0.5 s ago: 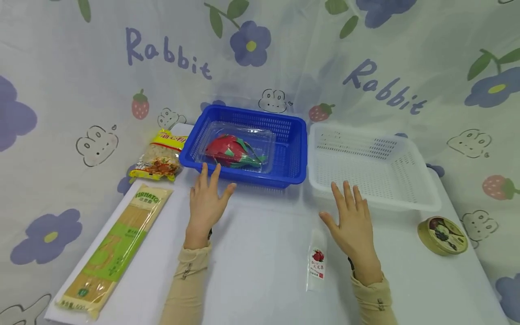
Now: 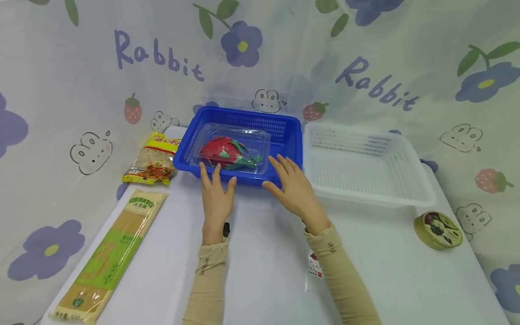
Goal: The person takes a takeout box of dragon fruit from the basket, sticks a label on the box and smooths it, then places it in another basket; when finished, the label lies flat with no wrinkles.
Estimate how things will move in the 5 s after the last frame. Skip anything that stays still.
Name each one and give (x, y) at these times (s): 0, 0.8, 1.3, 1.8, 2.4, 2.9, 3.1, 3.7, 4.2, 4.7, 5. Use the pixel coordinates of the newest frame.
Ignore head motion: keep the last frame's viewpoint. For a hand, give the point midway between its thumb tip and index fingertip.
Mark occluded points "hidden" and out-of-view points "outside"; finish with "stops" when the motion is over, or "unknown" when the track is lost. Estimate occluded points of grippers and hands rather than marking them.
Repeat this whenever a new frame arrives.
clear plastic box of dragon fruit: (228, 150) (228, 148) (228, 149) (229, 148) (232, 143) (232, 142) (230, 140) (230, 141) (237, 143) (258, 144) (269, 146)
left hand: (221, 171) (221, 170) (221, 171) (220, 171) (220, 170) (220, 171) (220, 170) (219, 159) (211, 154) (224, 146) (227, 140)
right hand: (261, 170) (239, 147) (247, 139) (246, 148) (256, 137) (255, 135) (256, 129) (256, 129) (263, 126) (288, 129) (303, 132)

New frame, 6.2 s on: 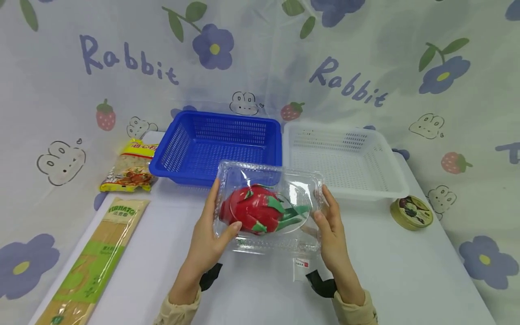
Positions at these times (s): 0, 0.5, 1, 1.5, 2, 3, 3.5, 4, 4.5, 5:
clear plastic box of dragon fruit: (269, 208) (259, 231) (254, 238) (260, 242) stops
dragon fruit sticker label: (302, 260) hidden hidden hidden hidden hidden (313, 249) (316, 248) (319, 249) (325, 246)
white label backing paper: (301, 265) hidden hidden hidden hidden hidden (314, 252) (317, 251) (319, 250) (325, 248)
left hand: (223, 202) (217, 226) (214, 233) (221, 238) stops
right hand: (317, 198) (301, 229) (293, 235) (297, 237) (300, 239) (309, 238) (312, 242) (316, 248) (320, 242) (325, 235)

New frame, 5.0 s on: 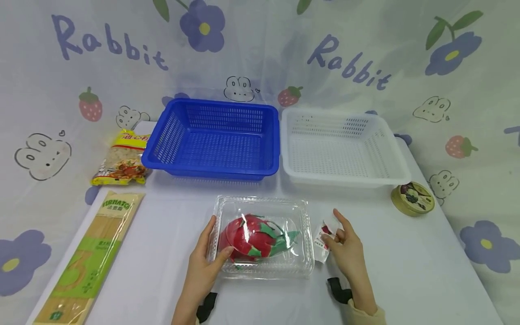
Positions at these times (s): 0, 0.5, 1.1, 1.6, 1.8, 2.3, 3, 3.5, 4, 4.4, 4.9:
dragon fruit sticker label: (324, 237) (316, 244) (273, 263) (270, 272) (272, 273) (278, 270) (264, 261) (260, 267) (255, 267) (254, 266) (257, 262)
white label backing paper: (324, 239) (315, 247) (273, 262) (269, 266) (271, 264) (279, 248) (280, 246) (329, 248) (330, 257) (332, 253) (331, 252)
left hand: (218, 233) (221, 237) (252, 249) (263, 256) (266, 260) (271, 276) (254, 268) (254, 265) (249, 255) stops
right hand: (325, 226) (316, 232) (271, 252) (265, 257) (267, 256) (271, 257) (291, 250) (343, 230) (329, 245) (328, 249) (327, 239)

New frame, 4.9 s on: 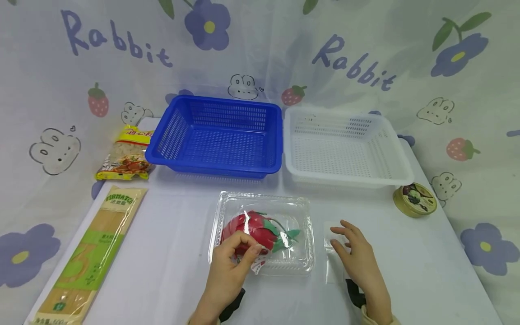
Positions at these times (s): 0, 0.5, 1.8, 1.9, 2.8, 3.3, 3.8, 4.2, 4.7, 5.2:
dragon fruit sticker label: (259, 259) (268, 253) (263, 236) stops
left hand: (255, 252) (261, 244) (258, 238) (258, 238) (245, 247) (254, 244) (254, 232) (256, 233) (243, 232) (229, 242)
right hand: (328, 238) (279, 262) (266, 252) (266, 253) (265, 256) (265, 252) (259, 236) (258, 236) (277, 233) (291, 236)

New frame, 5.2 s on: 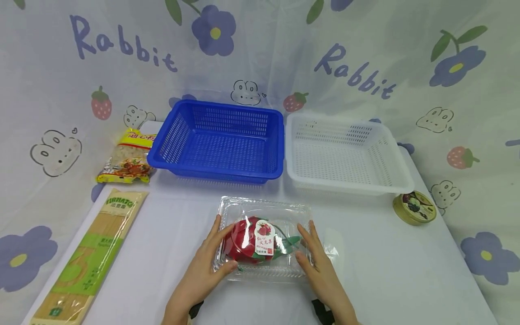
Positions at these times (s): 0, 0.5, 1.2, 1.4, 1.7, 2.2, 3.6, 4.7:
clear plastic box of dragon fruit: (263, 238) (264, 238) (264, 233) (268, 228) (284, 216) (319, 189) (362, 131) (365, 140)
dragon fruit sticker label: (264, 237) (265, 237) (264, 230) (269, 225) (286, 211) (321, 182) (365, 116) (363, 128)
left hand: (231, 246) (231, 252) (234, 250) (239, 249) (257, 245) (287, 212) (339, 131) (355, 133)
right hand: (293, 241) (295, 245) (289, 261) (293, 259) (310, 246) (346, 217) (400, 150) (356, 182)

